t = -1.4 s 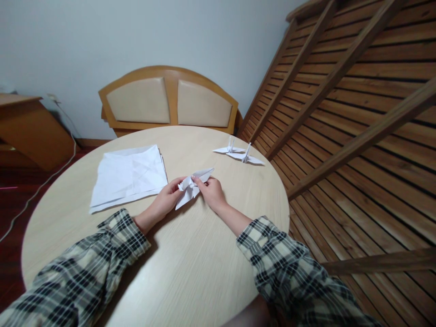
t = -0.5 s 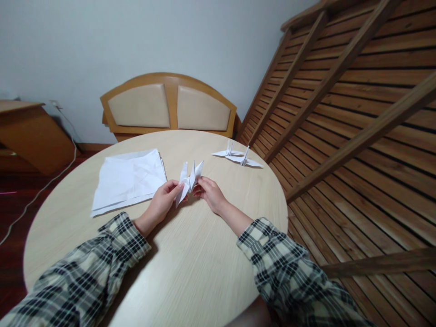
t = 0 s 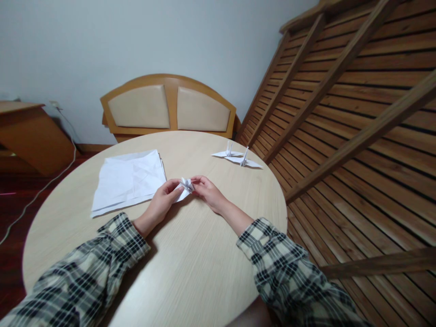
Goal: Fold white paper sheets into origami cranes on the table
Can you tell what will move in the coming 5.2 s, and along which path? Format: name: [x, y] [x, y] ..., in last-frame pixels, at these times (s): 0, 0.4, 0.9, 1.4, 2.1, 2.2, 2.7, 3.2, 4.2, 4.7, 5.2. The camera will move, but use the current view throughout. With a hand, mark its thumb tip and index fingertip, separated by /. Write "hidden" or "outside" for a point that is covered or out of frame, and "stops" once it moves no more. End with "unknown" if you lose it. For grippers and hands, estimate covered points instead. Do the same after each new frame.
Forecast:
partly folded white paper crane: [186, 186] [182, 193] [181, 190] [189, 176] [186, 176] [187, 177] [187, 177] [190, 178] [190, 179] [190, 179] [187, 177]
left hand: [185, 189]/[186, 185] [187, 192]/[184, 182] [184, 189]/[183, 180] [182, 184]/[177, 183] [181, 185]/[180, 192] [181, 186]/[179, 193] [185, 187]/[184, 191] [186, 187]/[183, 187] stops
right hand: [190, 185]/[190, 181] [186, 192]/[188, 182] [189, 188]/[193, 184] [193, 180]/[195, 183] [188, 183]/[188, 189] [188, 182]/[187, 192] [187, 186]/[186, 192] [188, 187]/[191, 186] stops

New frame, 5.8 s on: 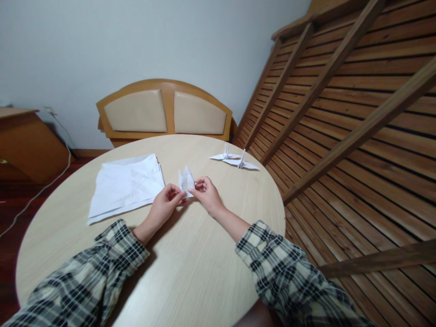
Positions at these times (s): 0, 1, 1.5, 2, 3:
left hand: [186, 192]/[181, 194] [186, 193]/[185, 184] [185, 191]/[178, 181] [185, 191]/[179, 196] [183, 190]/[180, 195]

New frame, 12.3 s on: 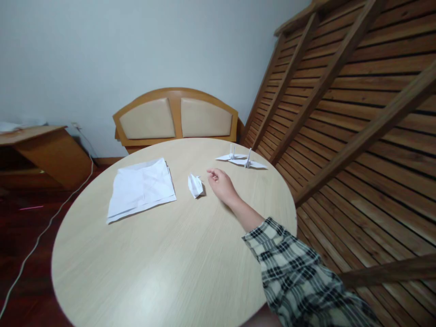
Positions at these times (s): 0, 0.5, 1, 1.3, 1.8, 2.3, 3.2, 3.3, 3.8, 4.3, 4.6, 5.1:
partly folded white paper crane: [196, 186] [194, 185] [193, 177] [191, 179] [185, 185] [189, 182] [195, 184] [194, 185] [198, 189] [193, 184] [190, 181] [193, 180]
right hand: [209, 176]/[206, 171] [199, 188]/[202, 189] [199, 185]/[200, 186] [198, 188]/[196, 187] [195, 194]/[190, 192] [197, 187]/[198, 189] [196, 185]/[199, 186] [196, 186]/[198, 186] [202, 180]/[203, 180] [200, 181]/[199, 180] [196, 190]/[199, 186] [197, 189]/[198, 187]

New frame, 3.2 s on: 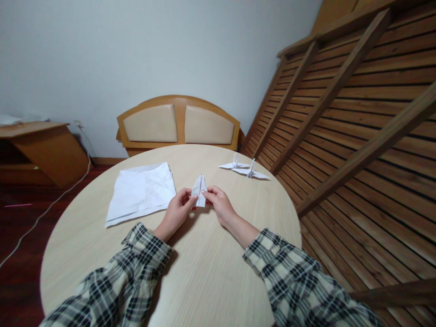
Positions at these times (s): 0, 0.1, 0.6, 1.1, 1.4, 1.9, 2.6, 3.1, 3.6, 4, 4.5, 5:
left hand: [199, 197]/[197, 197] [199, 197]/[197, 196] [201, 201]/[200, 199] [197, 195]/[196, 195] [192, 192]/[186, 189] [201, 199]/[197, 195] [195, 196]/[194, 197] [196, 196]/[193, 195] [195, 195]/[191, 188] [191, 191]/[192, 192] [197, 195]/[195, 196] [193, 191]/[191, 194]
right hand: [201, 192]/[203, 193] [201, 193]/[203, 193] [207, 187]/[207, 188] [205, 188]/[203, 187] [200, 197]/[203, 193] [201, 196]/[202, 194] [198, 197]/[198, 191] [200, 196]/[205, 191] [199, 197]/[199, 190] [203, 199]/[197, 199] [198, 201]/[202, 188] [194, 202]/[196, 200]

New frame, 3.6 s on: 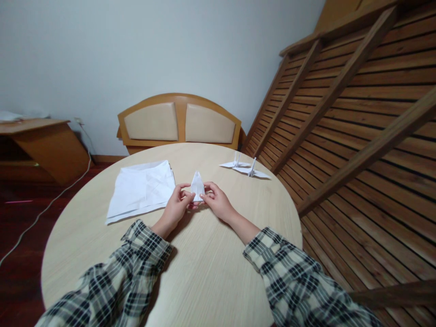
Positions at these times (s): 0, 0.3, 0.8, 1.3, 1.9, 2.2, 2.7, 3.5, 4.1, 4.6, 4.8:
left hand: [196, 193]/[191, 186] [192, 189]/[192, 190] [198, 193]/[196, 195] [193, 189]/[191, 192] [195, 189]/[192, 192] stops
right hand: [199, 195]/[199, 188] [204, 197]/[197, 197] [199, 199]/[202, 187] [195, 200]/[197, 198] [195, 198]/[197, 202] [197, 195]/[198, 199] [205, 187]/[204, 197] [203, 189]/[202, 189] [202, 194]/[204, 192] [200, 193]/[202, 192] [200, 192]/[200, 188]

